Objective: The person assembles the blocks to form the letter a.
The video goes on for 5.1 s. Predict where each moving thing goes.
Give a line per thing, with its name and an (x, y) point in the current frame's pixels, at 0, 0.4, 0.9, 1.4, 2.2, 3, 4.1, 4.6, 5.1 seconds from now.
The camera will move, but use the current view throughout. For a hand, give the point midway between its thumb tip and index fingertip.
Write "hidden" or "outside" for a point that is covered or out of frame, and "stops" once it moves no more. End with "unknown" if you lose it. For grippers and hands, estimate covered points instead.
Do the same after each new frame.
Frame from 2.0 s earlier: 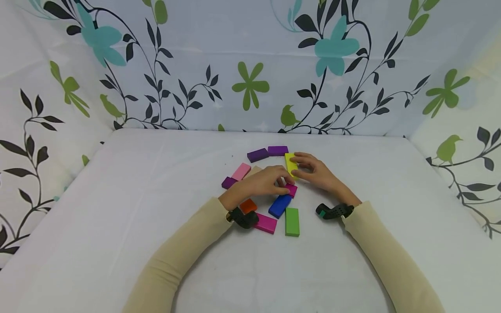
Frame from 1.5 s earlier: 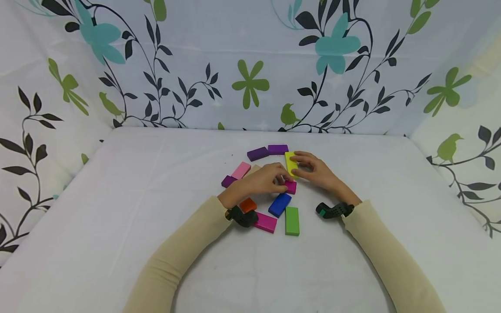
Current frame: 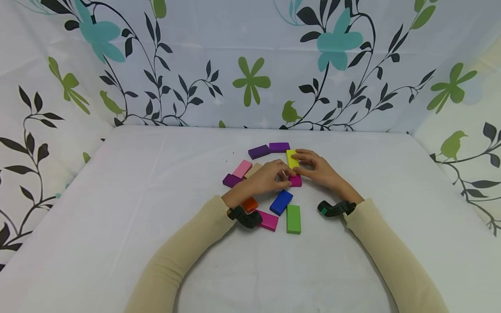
left hand: (287, 180) (288, 180) (288, 181) (286, 179) (274, 180) (263, 176) (264, 183) stops

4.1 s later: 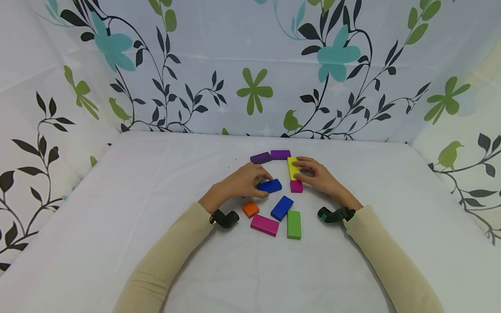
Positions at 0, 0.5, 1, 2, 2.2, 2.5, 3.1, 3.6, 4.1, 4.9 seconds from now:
blue rectangular block: (269, 186) (273, 185) (275, 184) (279, 185) stops
left hand: (266, 188) (266, 186) (267, 186) (268, 184) (269, 184) (269, 184) (269, 184) (265, 180) (260, 178) (256, 182)

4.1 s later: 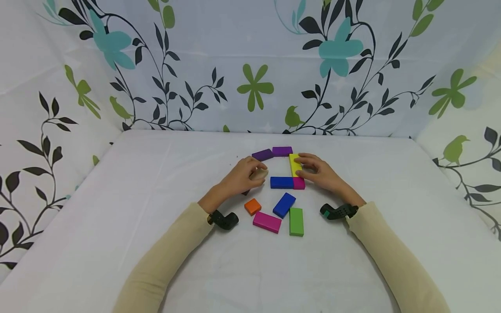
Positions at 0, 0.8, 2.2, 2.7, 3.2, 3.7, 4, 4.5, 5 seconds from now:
natural wood block: (259, 175) (260, 178) (259, 183) stops
left hand: (261, 176) (257, 179) (257, 186) (258, 187) (259, 187) (259, 188) (258, 187) (247, 176) (243, 175)

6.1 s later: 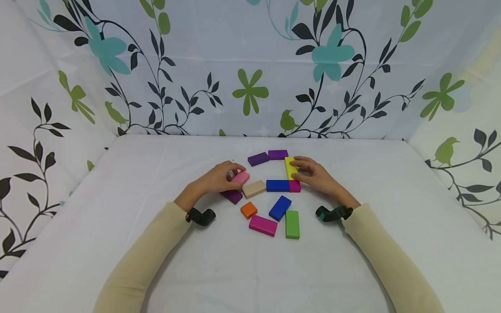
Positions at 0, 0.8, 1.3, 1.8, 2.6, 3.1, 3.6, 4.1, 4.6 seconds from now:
light pink block: (240, 178) (241, 177) (241, 181) (242, 190) (240, 203) (241, 206) (238, 205) (235, 203) (235, 208)
left hand: (240, 178) (240, 176) (240, 179) (242, 188) (240, 202) (240, 206) (238, 204) (235, 204) (233, 209)

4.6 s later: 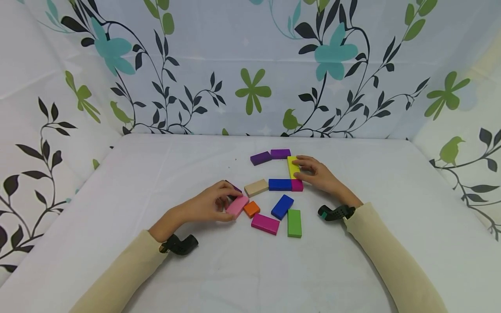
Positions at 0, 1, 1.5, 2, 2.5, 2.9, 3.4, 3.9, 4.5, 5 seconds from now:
left hand: (235, 207) (235, 210) (237, 211) (238, 212) (245, 214) (251, 221) (254, 220) (261, 224) (260, 226) (255, 229)

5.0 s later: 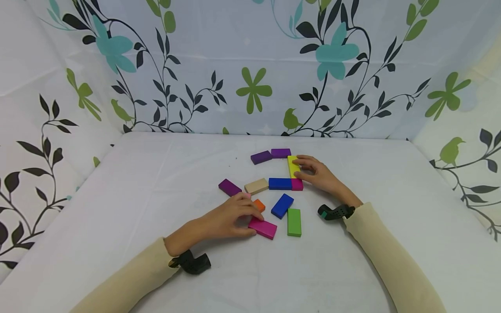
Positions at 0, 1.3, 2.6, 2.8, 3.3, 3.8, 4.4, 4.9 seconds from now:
left hand: (255, 228) (249, 227) (244, 212) (240, 204) (232, 193) (226, 188) stops

